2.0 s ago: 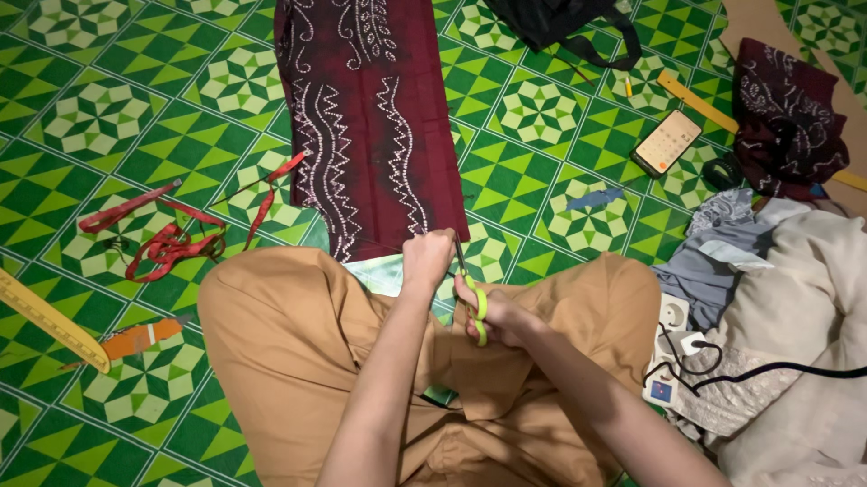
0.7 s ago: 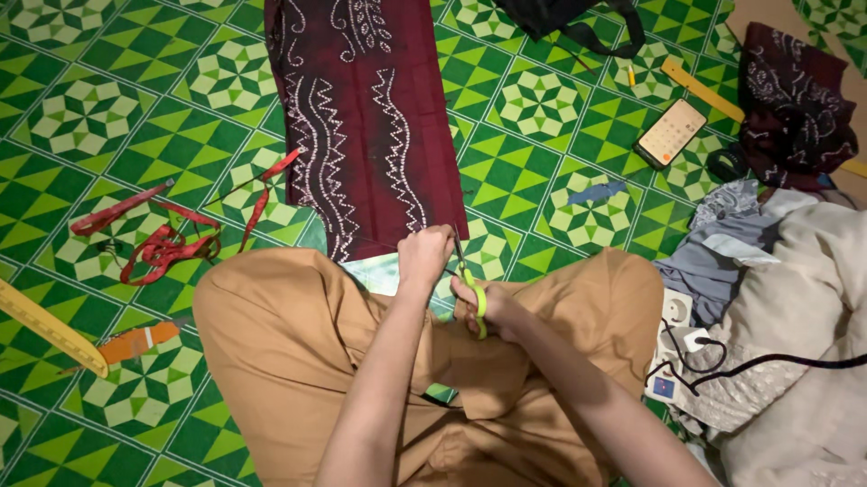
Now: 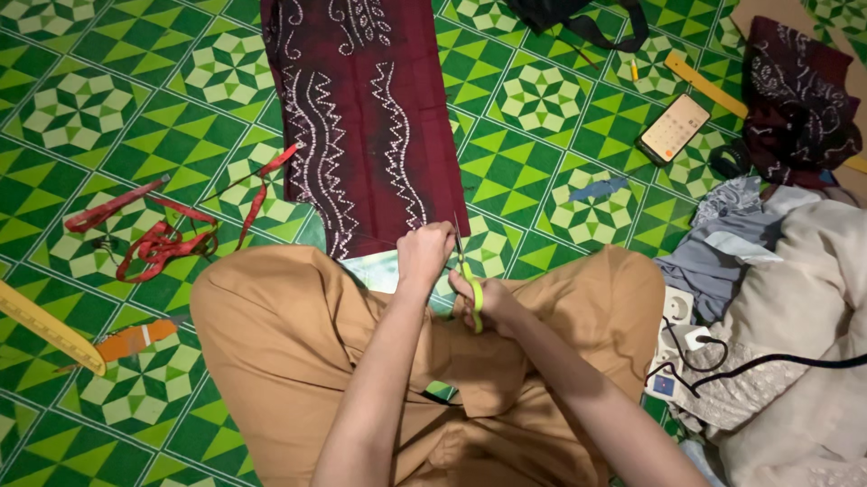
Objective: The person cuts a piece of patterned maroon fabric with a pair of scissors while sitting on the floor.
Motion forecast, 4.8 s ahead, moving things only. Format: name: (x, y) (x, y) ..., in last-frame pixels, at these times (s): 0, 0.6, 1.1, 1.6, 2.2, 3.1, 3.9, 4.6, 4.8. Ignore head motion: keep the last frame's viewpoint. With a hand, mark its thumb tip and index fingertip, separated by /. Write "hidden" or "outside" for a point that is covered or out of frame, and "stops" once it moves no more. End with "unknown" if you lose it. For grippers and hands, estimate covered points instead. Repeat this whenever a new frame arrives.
scissors with lime green handles: (469, 277) (467, 271) (466, 265) (465, 260) (465, 262) (464, 253) (463, 254) (462, 246) (461, 246)
right hand: (451, 273)/(467, 298) (453, 269)/(463, 295) (450, 268)/(464, 295) (449, 268)/(465, 290) (451, 269)/(465, 294) (452, 259)/(464, 290) (448, 263)/(466, 290) (448, 256)/(465, 283) (448, 257)/(464, 280)

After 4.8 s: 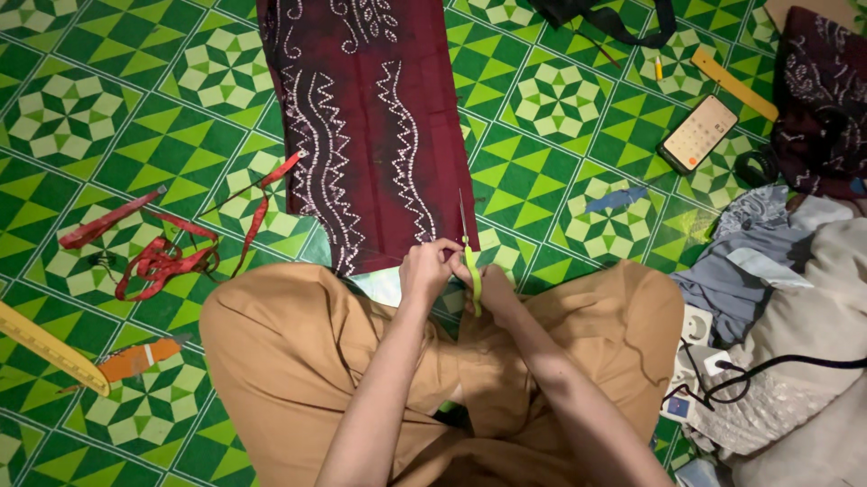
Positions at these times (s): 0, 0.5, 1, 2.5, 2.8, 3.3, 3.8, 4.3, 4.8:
scissors with lime green handles: (469, 252) (467, 244) (469, 246) (463, 227) (463, 227) (463, 220) (463, 218) (462, 211) (461, 205)
left hand: (459, 253)/(458, 245) (457, 253)/(457, 247) (456, 256)/(457, 249) (454, 264)/(456, 255) (447, 269)/(456, 262) (445, 263)/(452, 260) (418, 180)/(399, 145) stops
right hand: (455, 263)/(471, 286) (454, 256)/(467, 284) (454, 256)/(465, 281) (448, 233)/(456, 262) (448, 237)/(459, 264) (448, 229)/(457, 253) (450, 227)/(461, 253) (446, 222)/(457, 245) (446, 213)/(459, 242)

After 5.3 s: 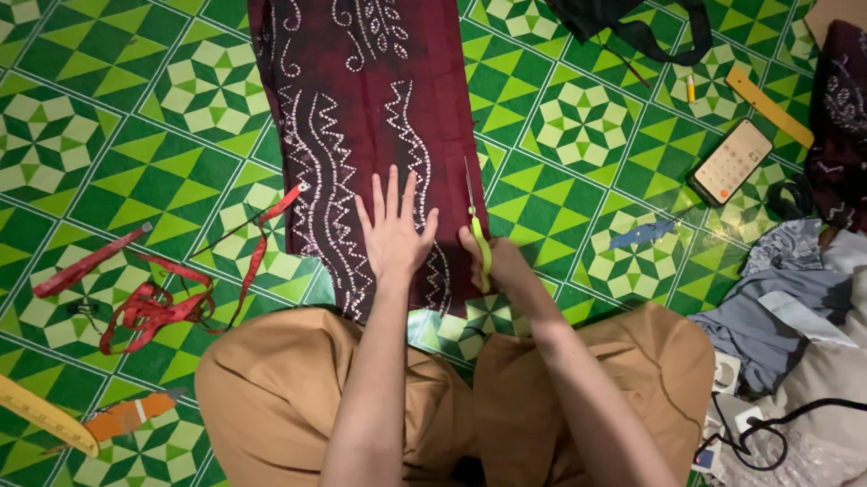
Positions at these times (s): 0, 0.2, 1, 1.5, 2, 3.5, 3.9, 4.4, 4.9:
scissors with lime green handles: (477, 225) (476, 223) (473, 208) (473, 207) (474, 210) (470, 194) (467, 183) stops
left hand: (433, 210)/(410, 171) (432, 211)/(410, 171) (432, 213)/(410, 172) (433, 214)/(411, 172) (438, 216)/(410, 172) (448, 230)/(408, 174) stops
right hand: (462, 232)/(474, 265) (459, 233)/(473, 259) (459, 213)/(468, 241) (463, 213)/(474, 247) (457, 220)/(474, 243) (458, 197)/(465, 232) (454, 186)/(469, 220) stops

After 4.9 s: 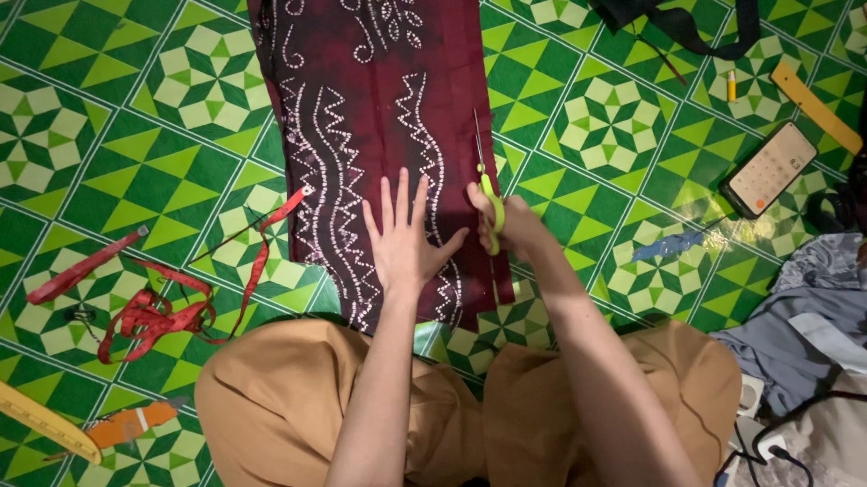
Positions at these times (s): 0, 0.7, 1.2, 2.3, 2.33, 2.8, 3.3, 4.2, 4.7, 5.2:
scissors with lime green handles: (485, 181) (482, 173) (481, 171) (480, 148) (479, 148) (477, 139) (479, 135) (476, 117) stops
right hand: (470, 187)/(482, 220) (466, 177)/(481, 212) (464, 177)/(477, 210) (461, 154)/(479, 183) (461, 155)/(478, 181) (460, 143)/(476, 181) (461, 136)/(479, 173) (461, 119)/(477, 155) stops

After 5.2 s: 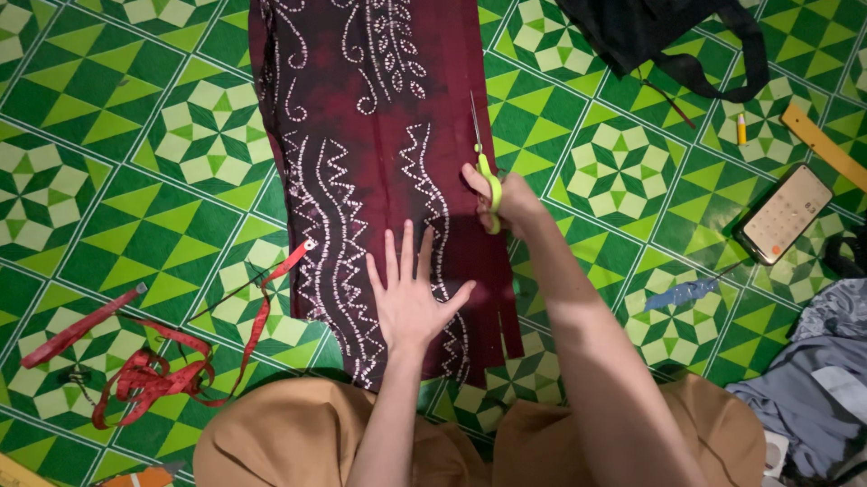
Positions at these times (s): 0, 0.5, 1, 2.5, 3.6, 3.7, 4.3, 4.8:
scissors with lime green handles: (482, 161) (480, 146) (482, 139) (481, 120) (477, 103) (477, 103) (473, 84) (471, 83)
right hand: (463, 167)/(484, 198) (464, 146)/(481, 183) (465, 142)/(483, 179) (461, 124)/(483, 159) (457, 108)/(481, 143) (456, 109)/(480, 143) (455, 83)/(478, 124) (455, 85)/(474, 127)

